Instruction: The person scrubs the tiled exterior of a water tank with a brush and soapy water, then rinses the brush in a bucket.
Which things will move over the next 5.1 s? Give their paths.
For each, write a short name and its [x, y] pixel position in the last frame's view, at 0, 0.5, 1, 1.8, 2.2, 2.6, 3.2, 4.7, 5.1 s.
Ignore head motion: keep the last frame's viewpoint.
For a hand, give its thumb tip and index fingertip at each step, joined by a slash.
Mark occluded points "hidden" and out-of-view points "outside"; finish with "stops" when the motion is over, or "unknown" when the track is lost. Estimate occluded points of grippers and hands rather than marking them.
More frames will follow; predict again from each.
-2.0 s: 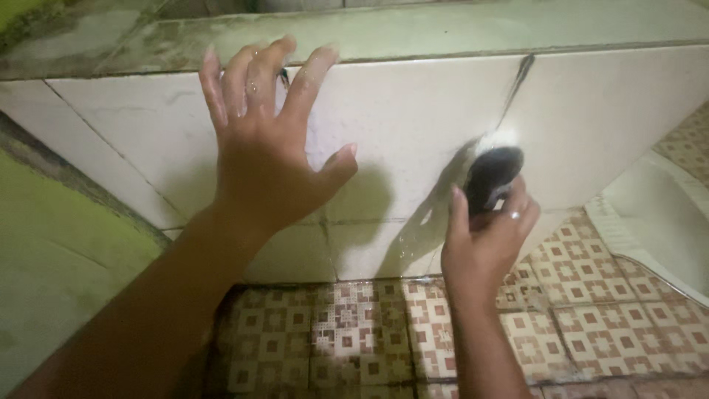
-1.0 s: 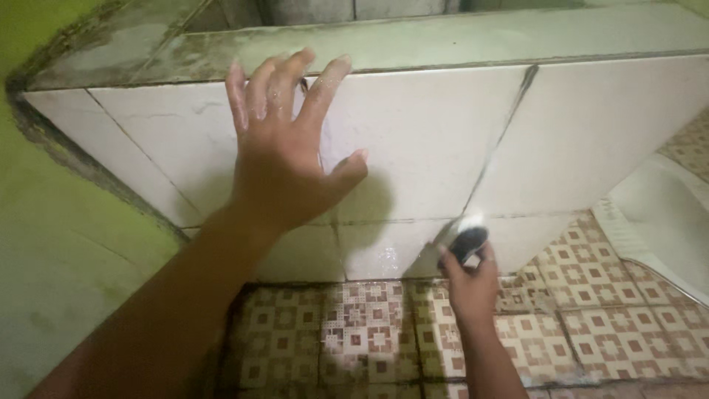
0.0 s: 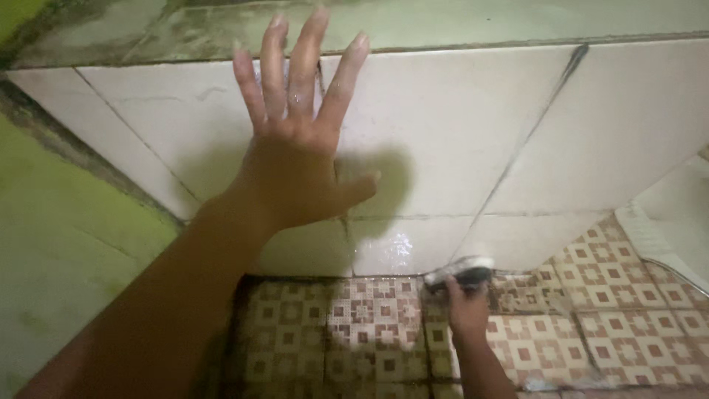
black scrub brush with white bristles: [461, 276] [417, 282] [389, 284] [421, 292] [400, 288] [463, 263] [465, 225] [368, 198] [352, 186]
left hand: [383, 171]/[353, 48] [387, 178]/[344, 45] [382, 178]/[345, 51] [405, 186]/[381, 58] [406, 182]/[382, 53] [404, 178]/[374, 50] [402, 169]/[360, 41] [373, 107]/[363, 45] [335, 55]/[353, 32]
right hand: [450, 274]/[473, 274] [420, 279]/[414, 296] [393, 278]/[428, 275] [420, 288]/[454, 289] [404, 286]/[440, 286] [469, 257]/[507, 262] [472, 214]/[523, 220] [344, 192]/[363, 156] [338, 198]/[354, 163]

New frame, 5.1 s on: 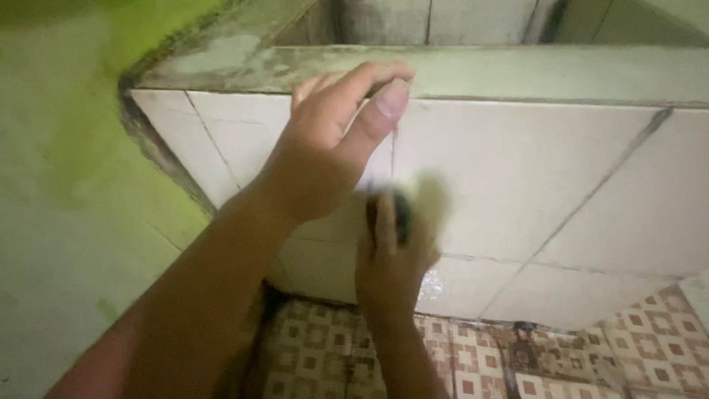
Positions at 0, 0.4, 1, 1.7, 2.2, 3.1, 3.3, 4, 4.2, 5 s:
black scrub brush with white bristles: [390, 216] [396, 204] [347, 165] [295, 111] [300, 133] [260, 226] [256, 199] [197, 181] [214, 188] [236, 195]
left hand: [396, 101]/[408, 78] [391, 82]/[400, 85] [161, 71]/[212, 87] [157, 107]/[186, 99] [138, 116]/[145, 100] [143, 126]/[127, 101] [145, 131]/[129, 97] [155, 134]/[123, 110] [208, 157]/[199, 182] [227, 174]/[206, 195]
right hand: [375, 226]/[394, 194] [373, 230]/[400, 187] [322, 198]/[341, 137] [288, 164]/[297, 85] [303, 183]/[296, 115] [275, 260]/[234, 212] [270, 241]/[236, 189] [208, 201]/[219, 162] [227, 223]/[219, 184] [240, 134]/[276, 75]

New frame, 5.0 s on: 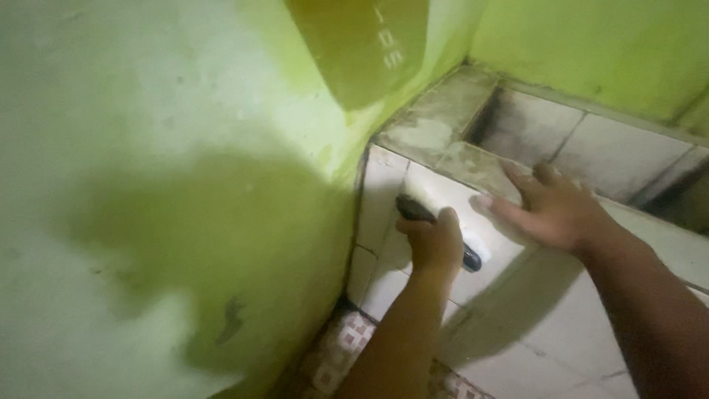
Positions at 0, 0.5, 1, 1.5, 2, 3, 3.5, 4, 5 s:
black scrub brush with white bristles: [440, 231] [454, 235] [446, 233] [431, 233] [407, 228] [390, 209] [400, 151] [399, 185] [395, 196]
left hand: [450, 216]/[409, 219] [464, 218]/[431, 225] [435, 200]/[406, 210] [427, 199]/[401, 211] [416, 210]/[382, 217] [410, 212]/[372, 206] [417, 177]/[374, 158] [417, 197]/[380, 185] [418, 210]/[385, 203]
right hand: [487, 198]/[510, 159] [508, 180]/[509, 166] [498, 169]/[489, 164] [492, 159]/[488, 155] [497, 152]/[492, 153] [498, 144]/[491, 150] [507, 137]/[496, 153] [510, 138]/[498, 151] [515, 141]/[503, 163]

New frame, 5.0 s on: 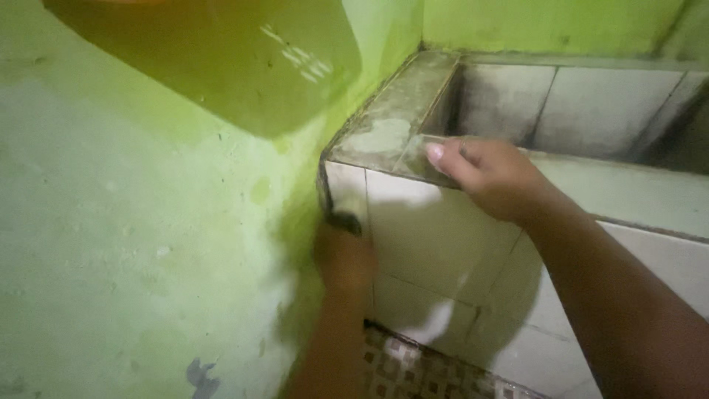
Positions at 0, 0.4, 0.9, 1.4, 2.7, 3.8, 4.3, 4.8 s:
black scrub brush with white bristles: [346, 225] [356, 199] [377, 263] [398, 269] [479, 265] [518, 207] [489, 236] [466, 272]
left hand: [371, 235]/[338, 235] [375, 206]/[344, 211] [395, 251]/[367, 255] [416, 260]/[388, 264] [498, 256]/[477, 264] [479, 193]/[477, 211] [459, 217]/[461, 231] [440, 249]/[449, 273]
right hand: [435, 152]/[435, 173] [436, 153]/[440, 176] [435, 157]/[436, 163] [441, 149]/[435, 159] [511, 205]/[497, 213] [585, 216]/[525, 229] [545, 238]/[501, 257] [506, 263]/[481, 277]

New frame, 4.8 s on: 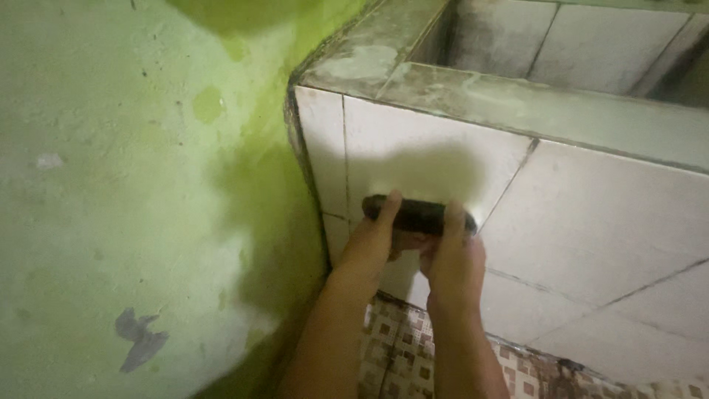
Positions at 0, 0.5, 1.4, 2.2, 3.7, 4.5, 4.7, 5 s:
black scrub brush with white bristles: [420, 214] [419, 209] [449, 193] [428, 229] [362, 214] [376, 228] [386, 221] [383, 205]
left hand: [395, 191]/[406, 218] [395, 185]/[402, 198] [414, 184]/[413, 191] [403, 204]/[395, 224] [335, 196]/[341, 211] [371, 117]/[321, 77] [383, 113]/[350, 44] [381, 142]/[366, 52]
right hand: [459, 203]/[434, 219] [457, 195]/[431, 213] [494, 200]/[463, 202] [468, 221]/[441, 228] [381, 213]/[369, 215] [396, 226]/[373, 217] [417, 229]/[390, 217] [394, 207]/[386, 196]

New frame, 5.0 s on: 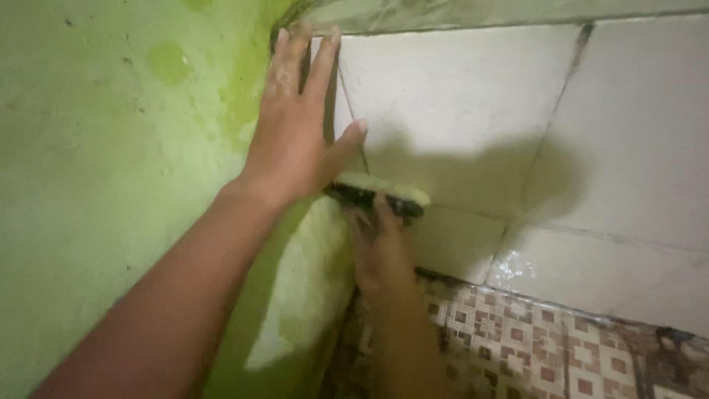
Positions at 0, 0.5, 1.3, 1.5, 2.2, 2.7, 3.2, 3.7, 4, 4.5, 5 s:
black scrub brush with white bristles: [377, 196] [372, 202] [372, 225] [371, 194] [377, 233] [377, 228] [395, 209] [423, 212] [418, 233] [433, 252] [422, 259]
left hand: [358, 126]/[326, 29] [356, 129]/[306, 37] [348, 171]/[319, 110] [337, 169]/[319, 114] [335, 172]/[324, 120] [346, 174]/[323, 123] [354, 180]/[320, 128] [358, 182]/[314, 129] [364, 182]/[314, 129] [369, 184]/[316, 130] [369, 186]/[316, 129]
right hand: [386, 197]/[381, 187] [355, 199]/[372, 194] [347, 208]/[361, 204] [342, 189]/[350, 186] [355, 219]/[368, 217] [355, 214]/[367, 212] [378, 205]/[414, 207] [411, 209]/[454, 210] [410, 221]/[452, 221] [426, 237]/[459, 243] [419, 243]/[445, 249]

